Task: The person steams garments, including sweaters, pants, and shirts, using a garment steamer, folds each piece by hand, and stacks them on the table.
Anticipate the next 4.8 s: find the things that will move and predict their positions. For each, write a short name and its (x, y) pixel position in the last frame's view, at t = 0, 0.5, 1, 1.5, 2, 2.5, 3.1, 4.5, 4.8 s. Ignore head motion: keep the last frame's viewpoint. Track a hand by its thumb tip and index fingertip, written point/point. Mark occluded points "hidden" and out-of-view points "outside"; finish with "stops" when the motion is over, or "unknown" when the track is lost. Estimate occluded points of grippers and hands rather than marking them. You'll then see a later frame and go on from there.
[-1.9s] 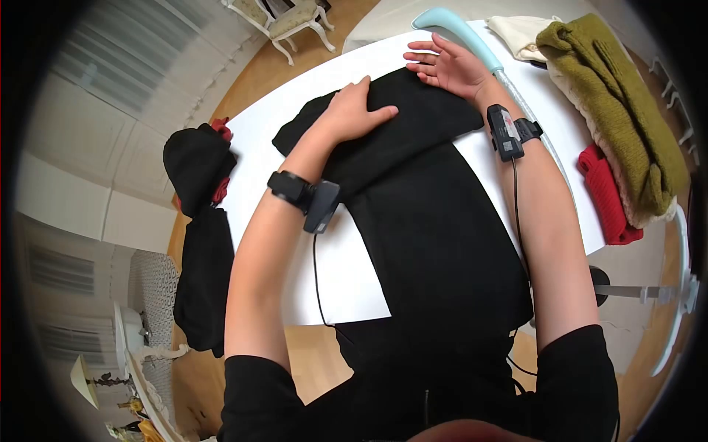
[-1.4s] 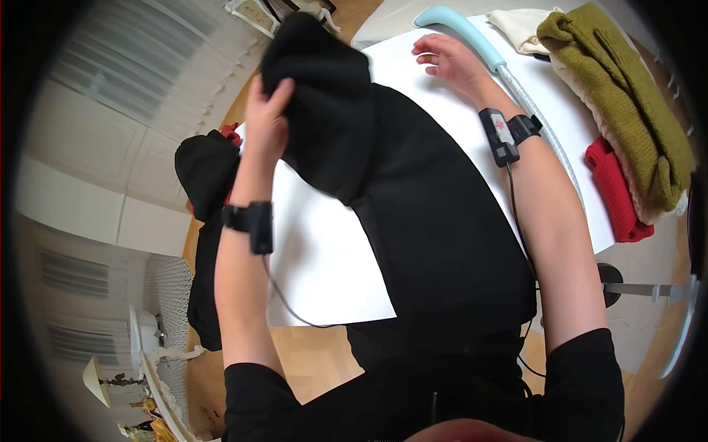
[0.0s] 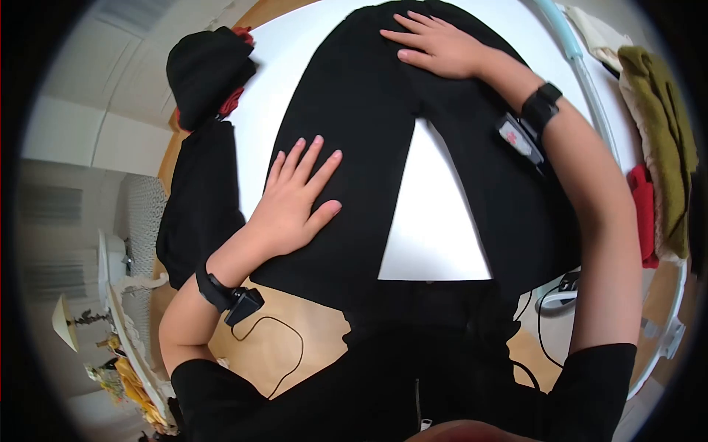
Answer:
black pants: (398, 110) (412, 106) stops
light blue garment steamer wand: (555, 20) (555, 20) (555, 20) outside outside (467, 1) (568, 103) (409, 22) (453, 64)
left hand: (330, 204)/(335, 152) (398, 49)/(405, 54) (391, 39)/(389, 17) (385, 44)/(380, 25) (385, 49)/(383, 26) (400, 47)/(379, 25) (387, 56)/(369, 36) (343, 29)/(349, 21) (350, 37)/(357, 26)
right hand: (401, 54)/(387, 29) (416, 28)/outside (432, 30)/(431, 6) (547, 19)/outside outside (505, 16)/outside (612, 137)/(594, 94) (441, 35)/(434, 12) (512, 94)/(493, 52)

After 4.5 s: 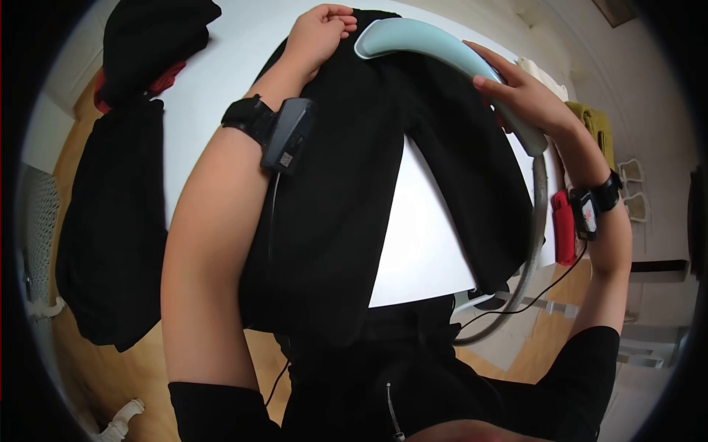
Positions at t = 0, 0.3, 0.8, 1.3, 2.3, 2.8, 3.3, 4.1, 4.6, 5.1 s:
light blue garment steamer wand: (448, 51) (480, 118) (539, 260) (588, 211) (424, 58) (491, 225) (412, 104) (408, 303) (519, 265) (566, 64)
left hand: (337, 17)/(345, 10) (339, 29)/(352, 18) (373, 67)/(376, 35) (411, 58)/(388, 27) (313, 61)/(303, 41) (306, 59)/(300, 42) (274, 45)/(276, 48) (318, 73)/(299, 43) (311, 73)/(302, 46) (305, 71)/(303, 50)
right hand: (474, 80)/(464, 48) (529, 169)/(513, 117) (578, 306)/(573, 254) (609, 292)/(614, 232) (460, 102)/(458, 55) (550, 282)/(542, 222) (501, 175)/(486, 107) (501, 330)/(465, 285) (572, 315)/(567, 258) (571, 96)/(580, 85)

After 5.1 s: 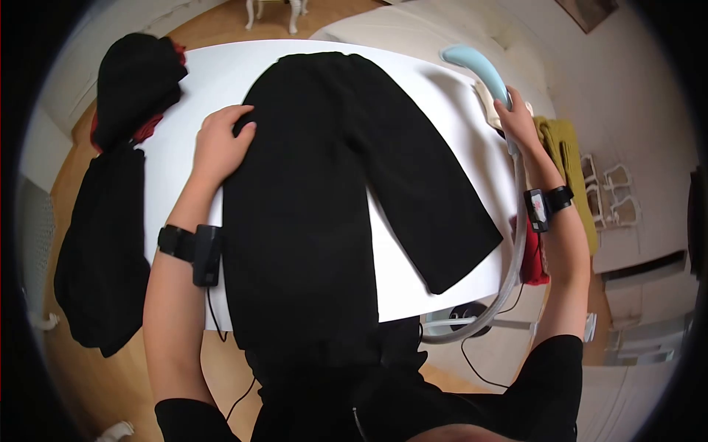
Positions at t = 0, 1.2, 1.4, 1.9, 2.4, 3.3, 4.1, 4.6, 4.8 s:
black pants: (345, 177) (345, 177) (345, 177) (345, 177) (342, 170) (346, 166) (346, 166) (346, 190) (348, 202)
light blue garment steamer wand: (485, 71) (463, 77) stops
left hand: (249, 124)/(248, 107) (252, 126)/(250, 108) (267, 135)/(269, 114) (311, 353)/(346, 303) (274, 123)/(319, 105) (325, 126)/(322, 101) (332, 137)/(330, 105) (342, 164)/(343, 129) (346, 198)/(353, 171)
right hand: (496, 100)/(506, 87) (391, 68)/(398, 46) (347, 107)/(346, 81) (343, 113)/(342, 84) (331, 130)/(323, 105) (357, 112)/(353, 86) (448, 322)/(411, 262) (518, 268)/(489, 266) (484, 137)/(459, 128)

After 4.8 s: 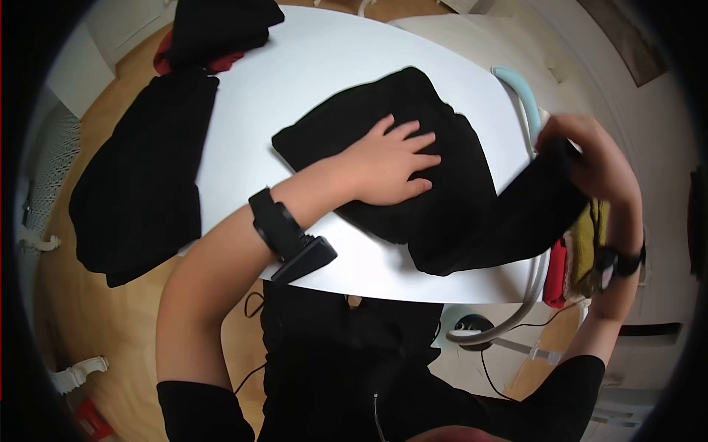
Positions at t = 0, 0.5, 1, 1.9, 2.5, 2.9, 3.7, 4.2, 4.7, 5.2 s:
black pants: (426, 182) (402, 161) (402, 161) (399, 168) (414, 148) outside (217, 7) outside stops
left hand: (423, 179)/(431, 156) (387, 108)/(369, 62) (395, 127)/(385, 83) (431, 118)/(411, 104) (409, 98)/(407, 83) outside outside/(122, 5) (209, 2)/outside (393, 73)/(385, 85) (411, 84)/(396, 96)
right hand: (557, 156)/(543, 143) (399, 91)/(394, 66) (462, 83)/(444, 77) (481, 86)/(461, 81) (479, 86)/(462, 83) (478, 85)/(459, 82) (479, 84)/(459, 82) (477, 87)/(462, 84) (470, 90)/(462, 91) (449, 101)/(446, 100)

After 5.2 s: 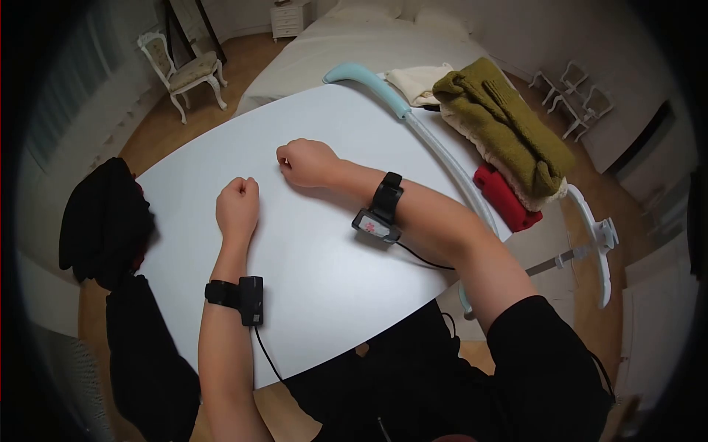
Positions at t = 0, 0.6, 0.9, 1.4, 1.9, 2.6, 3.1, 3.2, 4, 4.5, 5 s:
olive green cardigan: (507, 124) (483, 106) (487, 112) (532, 87) (290, 171) (293, 215) (291, 214) (284, 218) (278, 217) (284, 211) (280, 219)
left hand: (248, 180)/(248, 198) (243, 190)/(242, 183) (246, 190)/(246, 187) (245, 187)/(246, 186) (210, 177)/(214, 174) (247, 188)/(246, 170) (149, 236)/(157, 196) (131, 266)/(136, 225) (135, 290)/(137, 265) (107, 275)/(131, 281) (127, 313)/(128, 312)
right hand: (287, 162)/(287, 161) (487, 145)/(513, 104) (488, 144)/(507, 113) (548, 57)/(551, 37) (330, 143)/(306, 109) (317, 189)/(304, 178) (352, 111)/(330, 114) (350, 111)/(329, 115) (402, 75)/(386, 77) (468, 75)/(475, 61) (363, 152)/(355, 133)

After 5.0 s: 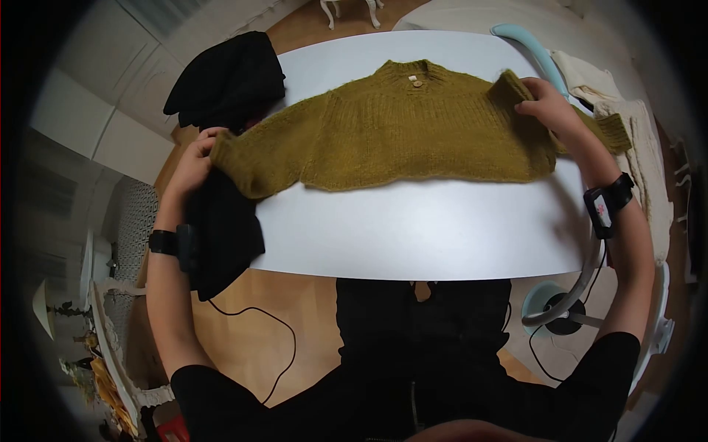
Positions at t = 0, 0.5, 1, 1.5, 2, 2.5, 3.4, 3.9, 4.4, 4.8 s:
light blue garment steamer wand: (537, 49) (537, 49) (537, 49) (537, 49) (537, 49) (537, 49) (537, 49) (533, 36) (614, 35) (621, 27)
olive green cardigan: (415, 130) (424, 140) (442, 166) (434, 179) stops
left hand: (219, 159)/(221, 158) (277, 127)/(278, 111) (327, 161)/(330, 149) (348, 180)/(350, 159) (382, 94)/(370, 72) (391, 68)/(391, 62) (402, 69)/(394, 63) (401, 72)/(397, 69) (401, 72)/(396, 69) (401, 70)/(397, 62)
right hand: (517, 105)/(514, 85) (572, 235)/(567, 227) (561, 276)/(544, 275) (526, 218)/(505, 185) (435, 93)/(436, 68) (434, 91)/(435, 67) (482, 60)/(487, 41) (547, 68)/(557, 74) (619, 68)/(628, 71) (642, 78)/(634, 51)

